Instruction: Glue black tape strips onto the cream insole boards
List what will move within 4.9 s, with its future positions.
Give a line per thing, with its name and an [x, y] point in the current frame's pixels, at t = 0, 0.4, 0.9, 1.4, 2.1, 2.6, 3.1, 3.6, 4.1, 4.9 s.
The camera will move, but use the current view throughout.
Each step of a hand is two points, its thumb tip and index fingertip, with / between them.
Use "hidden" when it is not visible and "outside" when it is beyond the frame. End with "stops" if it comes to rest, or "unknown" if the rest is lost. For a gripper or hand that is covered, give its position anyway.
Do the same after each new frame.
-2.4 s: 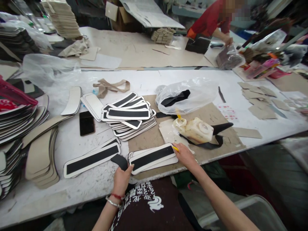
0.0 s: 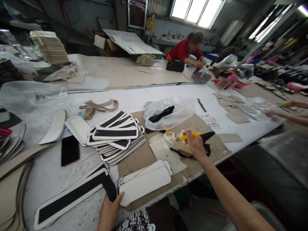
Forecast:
yellow glue brush: [188, 137] [174, 132] [175, 134] [163, 153] [140, 190] [167, 175] [161, 186] [154, 187] [126, 192] [147, 189]
bunch of black tape strips: [110, 189] [106, 194] [107, 192] [101, 195] [103, 195] [102, 196] [103, 195] [92, 200] [110, 198] [123, 197]
left hand: [122, 190]/[117, 188] [120, 195]/[117, 194] [122, 192]/[121, 196] [117, 199]/[117, 199] [116, 201]/[118, 201] [117, 199]/[118, 198] [119, 198]/[119, 199] [106, 198]/[110, 207] [120, 206]/[127, 223] [138, 203]/[142, 206]
right hand: [188, 130]/[183, 134] [171, 131]/[171, 132] [172, 134]/[172, 135] unknown

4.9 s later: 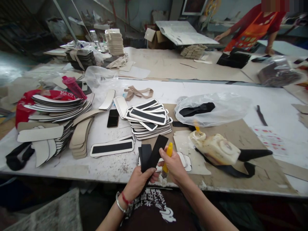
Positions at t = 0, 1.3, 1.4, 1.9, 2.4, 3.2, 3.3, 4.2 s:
yellow glue brush: [167, 160] [149, 160] [149, 160] [163, 161] [182, 154] [181, 154] [182, 154] [190, 153]
bunch of black tape strips: [145, 158] [130, 159] [130, 159] [131, 157] [133, 155] [135, 154] stops
cream insole board: [177, 160] [177, 160] [177, 160] [177, 160] [177, 160] [177, 160] [177, 160] [167, 155]
black tape strip: [156, 154] [151, 163] [151, 163] [156, 164] [159, 160] stops
left hand: [156, 167]/[157, 172] [139, 163]/[139, 164] [140, 162]/[139, 161] [140, 163]/[138, 160] [141, 161]/[138, 159] [143, 160]/[140, 159] [143, 160]/[141, 159] [144, 162]/[140, 164]
right hand: [159, 148]/[164, 151] [148, 161]/[151, 161] [148, 161]/[151, 161] [162, 164]/[165, 163] [180, 156]/[181, 157] [179, 155]/[180, 156] [179, 155]/[180, 157] [186, 152]/[187, 154]

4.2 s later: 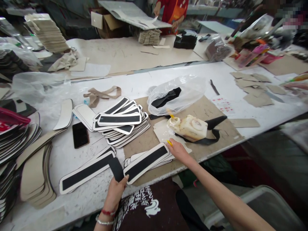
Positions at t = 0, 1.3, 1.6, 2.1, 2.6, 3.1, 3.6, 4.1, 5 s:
yellow glue brush: [170, 143] [175, 160] [176, 161] [173, 154] [170, 156] [167, 154] [161, 143] [158, 142] [157, 138]
bunch of black tape strips: [116, 169] [105, 180] [106, 179] [104, 177] [101, 175] [101, 172] [94, 159] [89, 161] hidden
cream insole board: [146, 163] [142, 169] [143, 167] [144, 161] [142, 160] [141, 159] [136, 149] [132, 151] [131, 149]
black tape strip: [146, 163] [143, 167] [144, 165] [145, 160] [143, 159] [142, 159] [138, 150] [133, 152] [132, 150]
left hand: [129, 174]/[126, 178] [116, 179]/[111, 187] [118, 178]/[114, 183] [117, 172]/[115, 176] [114, 170]/[116, 168] [111, 166]/[114, 165] [106, 156]/[107, 154] [105, 156]/[106, 157] unknown
right hand: [167, 144]/[168, 145] [164, 156]/[165, 156] [167, 151]/[171, 158] [163, 151]/[166, 154] [160, 150]/[163, 152] [159, 146]/[162, 150] [151, 138]/[155, 142] [148, 138]/[154, 142] [148, 135]/[153, 139]

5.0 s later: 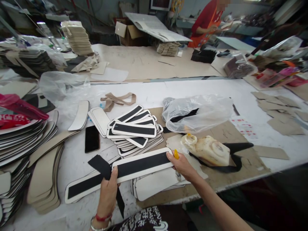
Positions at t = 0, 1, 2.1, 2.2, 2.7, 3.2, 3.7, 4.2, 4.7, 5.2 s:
yellow glue brush: [177, 160] [179, 163] [183, 170] [183, 170] [169, 151] [190, 159] [161, 189] [165, 191] [171, 189] [199, 186]
bunch of black tape strips: hidden [96, 183] [97, 187] [97, 186] [95, 151] [100, 156] [129, 182] [128, 182] [134, 180] [133, 181]
cream insole board: [143, 164] [145, 170] [146, 174] [146, 173] [137, 146] [137, 134] stops
black tape strip: [143, 164] [145, 170] [146, 174] [146, 173] [137, 146] [137, 134] stops
right hand: [166, 154]/[170, 160] [168, 162]/[172, 167] [172, 166]/[174, 171] [172, 165]/[173, 171] [162, 136]/[165, 144] [188, 149]/[179, 150] [160, 184]/[160, 186] [159, 187]/[161, 188] [167, 185]/[167, 187] [194, 183]/[192, 182]

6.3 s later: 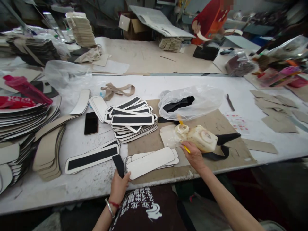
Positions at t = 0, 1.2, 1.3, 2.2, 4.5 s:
yellow glue brush: [186, 149] [144, 177] [149, 174] [178, 162] [136, 160]
right hand: [182, 147]/[180, 144] [142, 175]/[141, 174] [142, 172]/[143, 171] [175, 159]/[174, 158] [135, 164]/[137, 164]

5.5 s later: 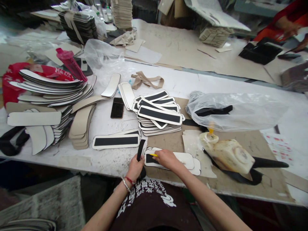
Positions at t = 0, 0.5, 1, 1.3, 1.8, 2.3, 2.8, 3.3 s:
yellow glue brush: [154, 155] [153, 155] [192, 161] [191, 157] [191, 155] stops
bunch of black tape strips: [141, 151] [143, 148] [143, 148] [144, 147] [148, 148] [147, 149] stops
black tape strip: [154, 160] [155, 160] [167, 160] [167, 157] stops
left hand: [144, 158]/[144, 159] [148, 156]/[144, 158] [148, 155]/[143, 158] [151, 155]/[145, 157] stops
right hand: [154, 157]/[156, 157] [154, 157]/[156, 157] [188, 162]/[189, 164] [188, 157]/[189, 159] [188, 156]/[189, 157] [188, 155]/[189, 157] [188, 154]/[190, 155] [188, 155]/[192, 155]

